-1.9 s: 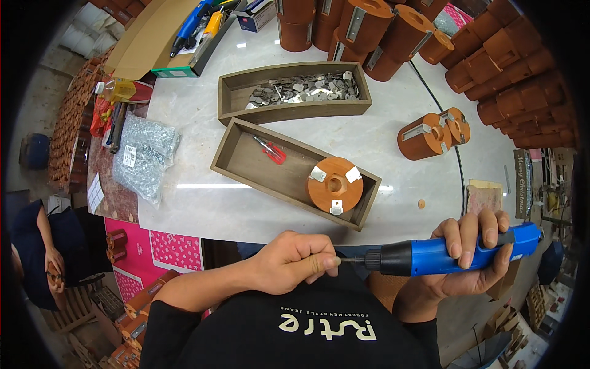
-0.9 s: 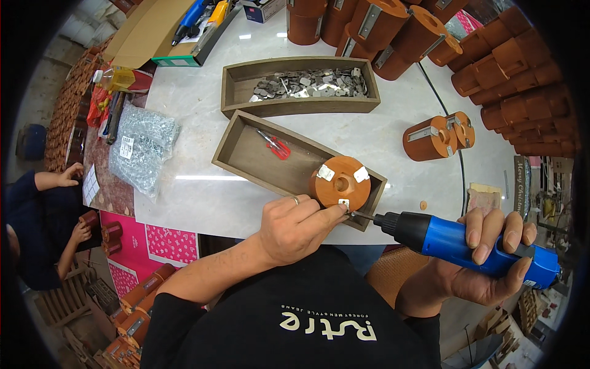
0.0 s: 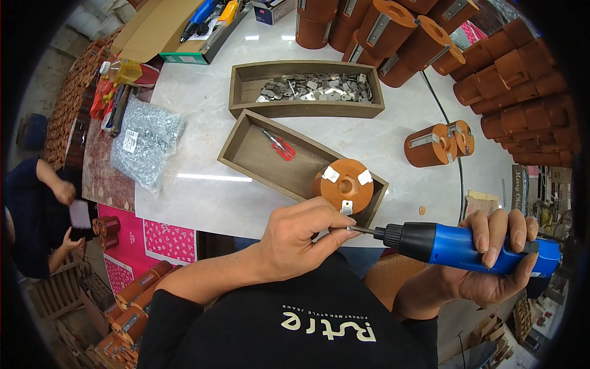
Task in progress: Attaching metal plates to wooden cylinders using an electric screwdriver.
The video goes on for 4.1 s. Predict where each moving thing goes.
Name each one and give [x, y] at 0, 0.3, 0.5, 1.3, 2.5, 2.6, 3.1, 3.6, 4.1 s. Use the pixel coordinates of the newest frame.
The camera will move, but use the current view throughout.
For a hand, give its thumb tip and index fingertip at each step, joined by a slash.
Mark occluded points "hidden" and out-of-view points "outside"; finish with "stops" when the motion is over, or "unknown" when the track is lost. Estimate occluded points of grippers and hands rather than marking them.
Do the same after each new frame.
blue electric screwdriver: [463, 248] [463, 252] [466, 254] [463, 240] [448, 241] [445, 240] [440, 240] [426, 239] [446, 265]
left hand: [346, 232]/[352, 220] [341, 231]/[345, 222] [346, 223]/[350, 214] [350, 215]/[356, 196] [344, 217]/[353, 191] [344, 219]/[351, 193] [346, 219]/[350, 195] stops
right hand: [531, 264]/[533, 230] [528, 270]/[531, 234] [525, 283]/[535, 235] [499, 262]/[518, 194] [452, 249]/[477, 168] [447, 248]/[473, 167] [431, 257]/[465, 176] [405, 277]/[452, 188] [402, 319]/[455, 212]

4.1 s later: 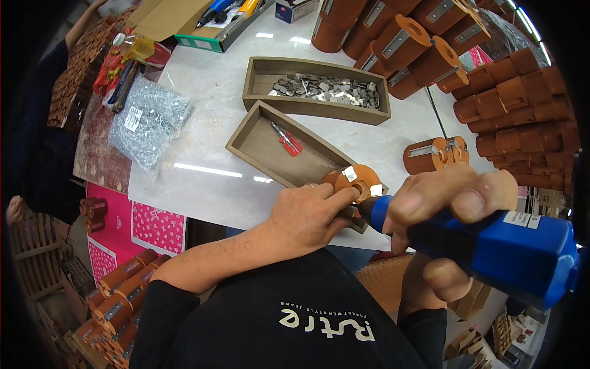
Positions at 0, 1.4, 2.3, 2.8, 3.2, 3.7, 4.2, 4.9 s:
blue electric screwdriver: [466, 242] [436, 230] [370, 240] [399, 242] [421, 246] [446, 251] [434, 241] [429, 246]
brown wooden cylinder with metal strips: [355, 187] [434, 168] stops
brown wooden cylinder with metal strips: [402, 42] [414, 39] [356, 177] [352, 184] stops
left hand: [344, 220]/[350, 197] [406, 60]/[404, 31] [332, 199]/[351, 185] [341, 158]/[347, 142] [320, 169]/[329, 148] [323, 78]/[318, 73] [318, 88]/[312, 83] [357, 167]/[360, 162]
right hand: [428, 294]/[472, 198] [422, 222]/[430, 212] [356, 246]/[364, 224] [377, 241]/[386, 226] [395, 243]/[412, 225] [433, 241]/[447, 230] [422, 240]/[427, 224] [408, 239]/[417, 228]

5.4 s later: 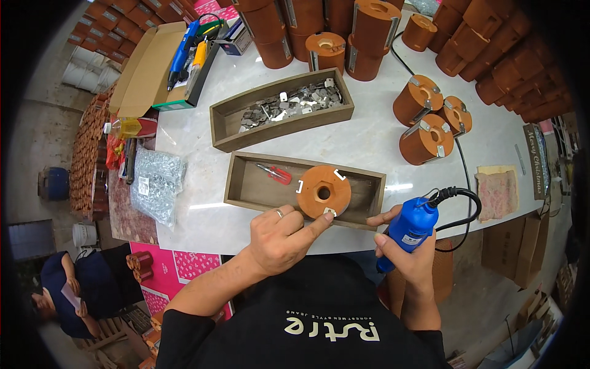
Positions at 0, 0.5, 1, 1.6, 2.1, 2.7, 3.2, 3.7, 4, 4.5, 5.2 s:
blue electric screwdriver: [408, 231] [416, 236] [435, 256] [432, 262] [468, 244] [460, 232] [483, 252] [490, 256] [486, 254] [485, 253] [446, 244]
small silver screw: hidden hidden [300, 262] [315, 254] hidden hidden hidden [374, 259] [371, 255] [353, 247] [311, 216]
left hand: [312, 226]/[326, 215] [320, 233]/[319, 213] [291, 235]/[318, 238] [311, 257]/[323, 254] [317, 255]/[320, 254] [320, 261]/[322, 262] [328, 251]/[326, 234] [327, 226]/[325, 209] [330, 222]/[330, 208] [331, 225]/[328, 207] [329, 223]/[329, 214]
right hand: [378, 238]/[389, 216] [386, 244]/[400, 216] [494, 256]/[494, 212] [496, 278]/[500, 221] [484, 238]/[487, 206] [492, 211]/[489, 182] [515, 241]/[515, 209] [504, 250]/[514, 224] [501, 248]/[511, 222] [499, 252]/[508, 218] [497, 291]/[523, 206]

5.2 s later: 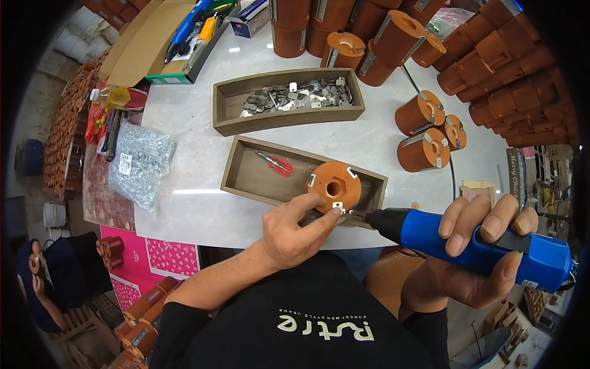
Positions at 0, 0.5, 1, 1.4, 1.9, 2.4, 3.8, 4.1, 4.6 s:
blue electric screwdriver: [470, 242] [467, 228] [468, 230] [467, 252] [463, 238] [462, 234] [421, 257] [420, 246] [422, 245]
left hand: [334, 219]/[338, 210] [340, 224]/[334, 199] [341, 223]/[338, 215] [343, 219]/[342, 204] [343, 220]/[337, 200] stops
right hand: [510, 275]/[526, 217] [528, 244]/[527, 201] [530, 235]/[529, 195] [516, 288]/[537, 225] [511, 265]/[526, 208] [506, 259]/[522, 199] [406, 272]/[450, 193] [415, 263]/[448, 186] [400, 267]/[434, 186]

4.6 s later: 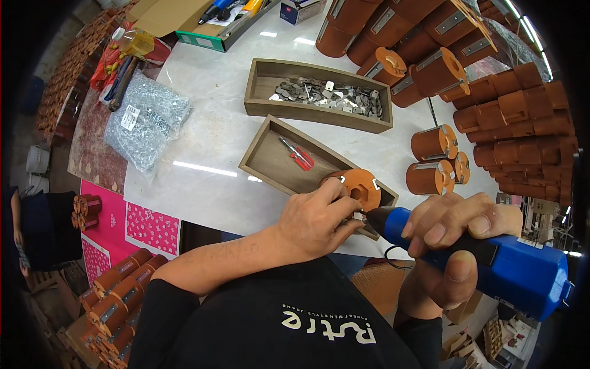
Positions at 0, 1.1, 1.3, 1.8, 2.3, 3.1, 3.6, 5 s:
blue electric screwdriver: [470, 256] [488, 247] [482, 237] [479, 237] [464, 257] [459, 242] [454, 261] [395, 208]
small silver metal plate: [359, 216] [357, 212] [358, 212] [358, 213] [358, 214] [359, 214] [358, 213] [372, 192]
left hand: [356, 226]/[359, 206] [327, 217]/[354, 190] [327, 214]/[352, 191] [331, 216]/[355, 193] [331, 218]/[350, 195] [333, 218]/[352, 195] [339, 222]/[354, 195] [341, 213]/[346, 183]
right hand: [456, 270]/[481, 214] [485, 272]/[517, 209] [487, 258]/[512, 200] [485, 250]/[506, 193] [490, 258]/[520, 224] [461, 269]/[507, 234] [477, 280]/[521, 233] [380, 216]/[397, 207]

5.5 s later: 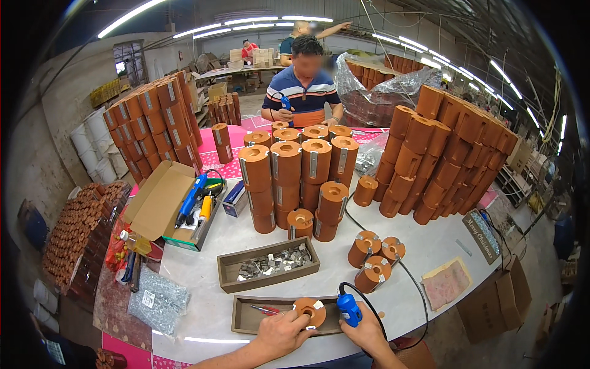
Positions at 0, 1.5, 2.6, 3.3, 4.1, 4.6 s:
blue electric screwdriver: [349, 310] [347, 313] [352, 312] [353, 312] [406, 317] [391, 312]
small silver metal plate: hidden hidden [274, 269] [313, 311] [310, 322] hidden
left hand: [316, 333]/[308, 320] [259, 275]/[254, 274] [269, 270]/[266, 275] [307, 322]/[306, 317] [269, 306]/[297, 315] [302, 327]/[317, 318]
right hand: [342, 323]/[351, 311] [341, 325]/[350, 309] [344, 323]/[356, 306] [343, 322]/[352, 309] [416, 305]/[418, 284] [413, 303]/[417, 275]

